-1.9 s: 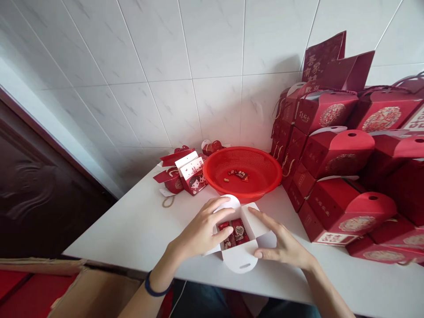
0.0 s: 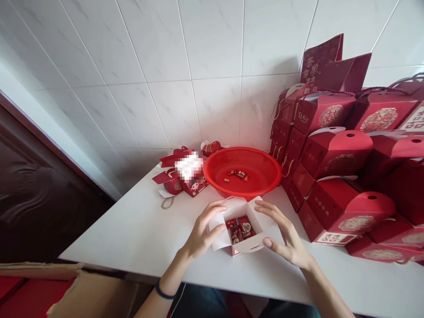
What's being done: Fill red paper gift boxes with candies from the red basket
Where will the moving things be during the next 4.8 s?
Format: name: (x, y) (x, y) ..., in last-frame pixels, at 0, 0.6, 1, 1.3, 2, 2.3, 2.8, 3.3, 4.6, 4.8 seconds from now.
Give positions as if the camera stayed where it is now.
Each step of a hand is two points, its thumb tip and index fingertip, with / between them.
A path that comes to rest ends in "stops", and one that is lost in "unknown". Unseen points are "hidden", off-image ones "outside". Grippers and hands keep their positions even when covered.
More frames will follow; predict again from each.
left hand: (224, 224)/(228, 210) (220, 189)/(224, 188) (236, 187)/(231, 199) (230, 189)/(233, 187) (221, 196)/(222, 200) (220, 197)/(222, 201) (222, 203)/(227, 201) (223, 226)/(229, 203) (242, 231)/(235, 198) (243, 231)/(236, 198)
right hand: (262, 239)/(255, 209) (265, 234)/(257, 208) (263, 235)/(256, 209) (264, 233)/(257, 208) (264, 232)/(258, 206) (265, 232)/(258, 205) (265, 243)/(260, 203) (267, 241)/(262, 203) (254, 250)/(244, 231) (254, 248)/(247, 229)

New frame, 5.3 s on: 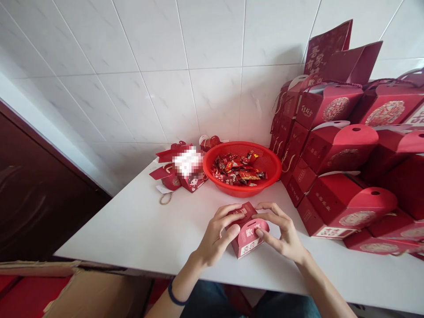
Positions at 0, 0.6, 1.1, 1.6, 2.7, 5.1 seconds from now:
red paper gift box: (246, 231) (245, 225) (247, 222) (247, 222) (258, 223) (351, 114)
left hand: (240, 226)/(247, 215) (242, 222)/(244, 209) (245, 220)/(247, 209) (247, 214)/(244, 214) (246, 208)/(248, 200) unknown
right hand: (256, 229)/(251, 219) (245, 236)/(249, 208) (246, 233)/(254, 208) (246, 230)/(251, 208) (255, 227)/(260, 204) (343, 95)/(373, 85)

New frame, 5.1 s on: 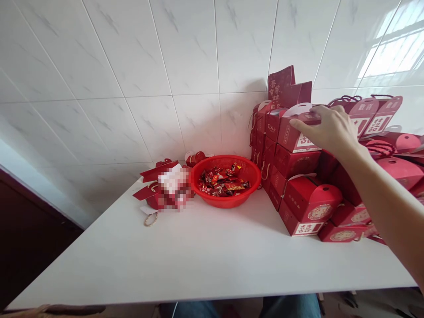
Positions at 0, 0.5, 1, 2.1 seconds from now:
right hand: (292, 118)/(311, 111) (284, 128)/(314, 106) (284, 136)/(314, 107) (246, 255)/(241, 247)

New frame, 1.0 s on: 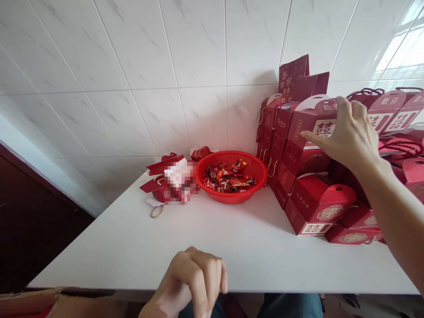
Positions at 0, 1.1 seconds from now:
right hand: (296, 131)/(330, 100) (250, 251)/(245, 243)

